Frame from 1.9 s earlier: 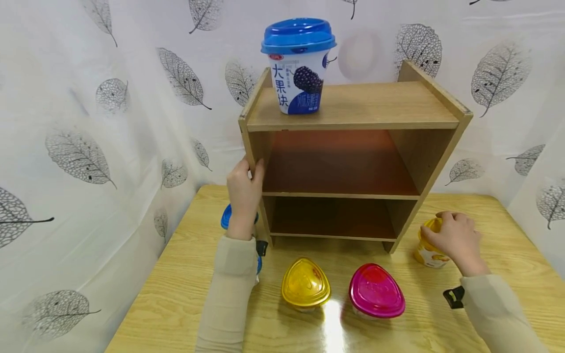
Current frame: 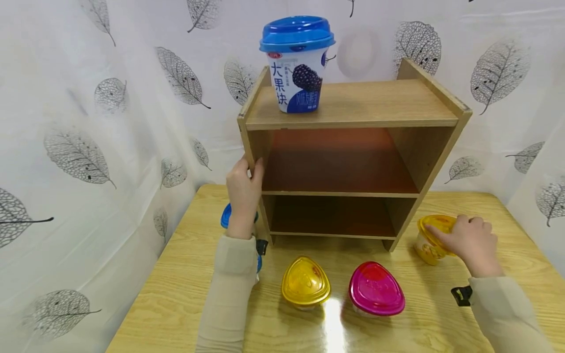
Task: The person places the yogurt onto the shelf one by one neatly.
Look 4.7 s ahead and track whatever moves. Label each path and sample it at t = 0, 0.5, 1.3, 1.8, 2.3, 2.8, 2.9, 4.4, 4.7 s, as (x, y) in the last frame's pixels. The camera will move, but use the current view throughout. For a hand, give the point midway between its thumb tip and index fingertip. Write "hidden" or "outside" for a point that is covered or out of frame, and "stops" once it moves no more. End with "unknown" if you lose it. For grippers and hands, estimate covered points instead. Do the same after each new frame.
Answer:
right hand: (444, 228) (440, 221) (459, 222) (459, 221) (461, 222) (453, 237) (449, 237) unknown

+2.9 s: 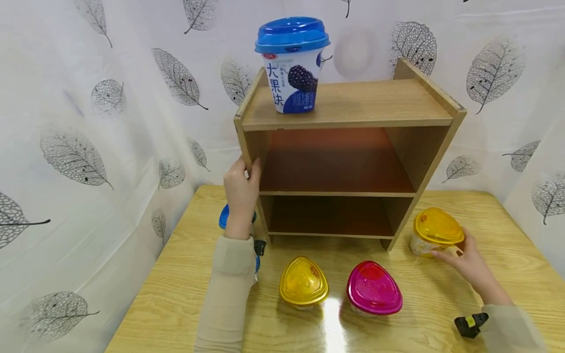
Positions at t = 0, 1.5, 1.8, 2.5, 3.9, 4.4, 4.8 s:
yellow-lidded yogurt cup: (435, 232) hidden hidden (455, 202) hidden (457, 40) (429, 51)

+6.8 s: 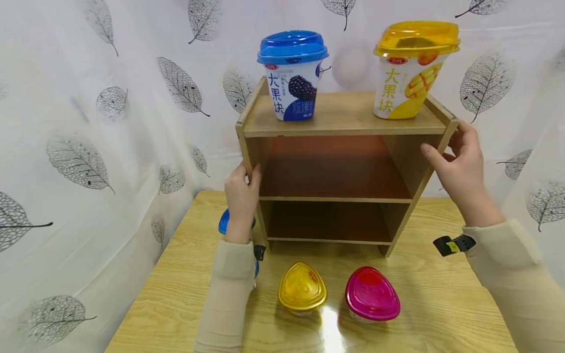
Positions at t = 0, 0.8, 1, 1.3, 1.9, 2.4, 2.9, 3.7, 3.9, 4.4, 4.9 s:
left hand: (256, 168) (256, 164) (254, 170) (254, 194) (296, 239) (343, 265) (380, 285) (383, 289) stops
right hand: (438, 130) (421, 158) stops

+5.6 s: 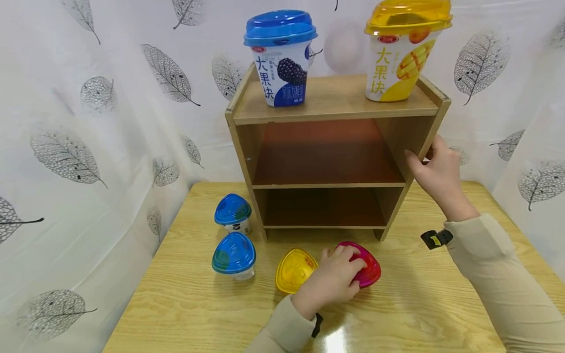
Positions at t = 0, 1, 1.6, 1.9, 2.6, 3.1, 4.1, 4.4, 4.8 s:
pink-lidded strawberry yogurt cup: (358, 269) (357, 264) (358, 264) (359, 263) (359, 264) (359, 263) (370, 264) (370, 259) (365, 249)
left hand: (364, 276) (366, 257) (367, 258) (366, 254) (346, 261) (357, 267) (368, 268) (367, 263) (362, 252)

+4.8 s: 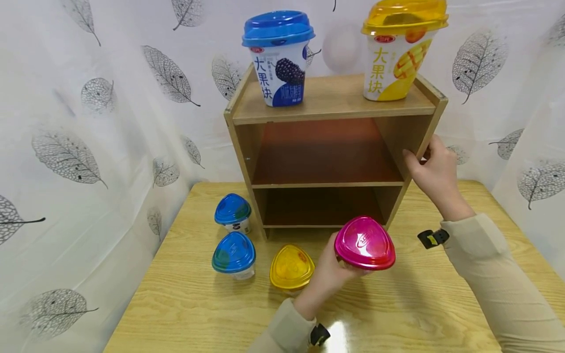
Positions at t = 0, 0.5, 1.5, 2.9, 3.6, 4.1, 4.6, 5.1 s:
pink-lidded strawberry yogurt cup: (364, 248) (349, 227) (299, 188) (286, 155) (283, 150) stops
left hand: (361, 251) (348, 233) (296, 192) (280, 157) (276, 148) (274, 169) (297, 231) (303, 258)

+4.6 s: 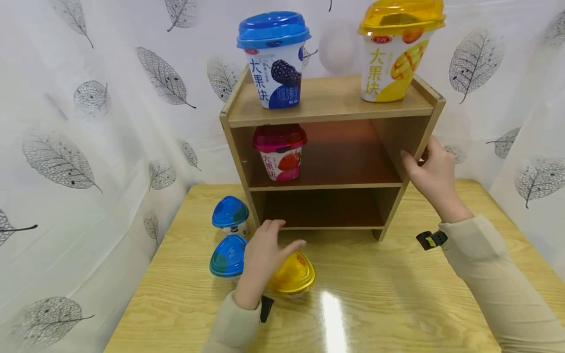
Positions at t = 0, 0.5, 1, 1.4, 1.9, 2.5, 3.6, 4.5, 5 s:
yellow-lidded yogurt cup: (291, 274) (291, 273) (290, 266) (289, 266) (288, 263) (286, 260) (281, 257) (287, 260) (288, 259)
left hand: (295, 234) (301, 260) (301, 259) (300, 252) (297, 254) (293, 243) (291, 243) (300, 248) (299, 252)

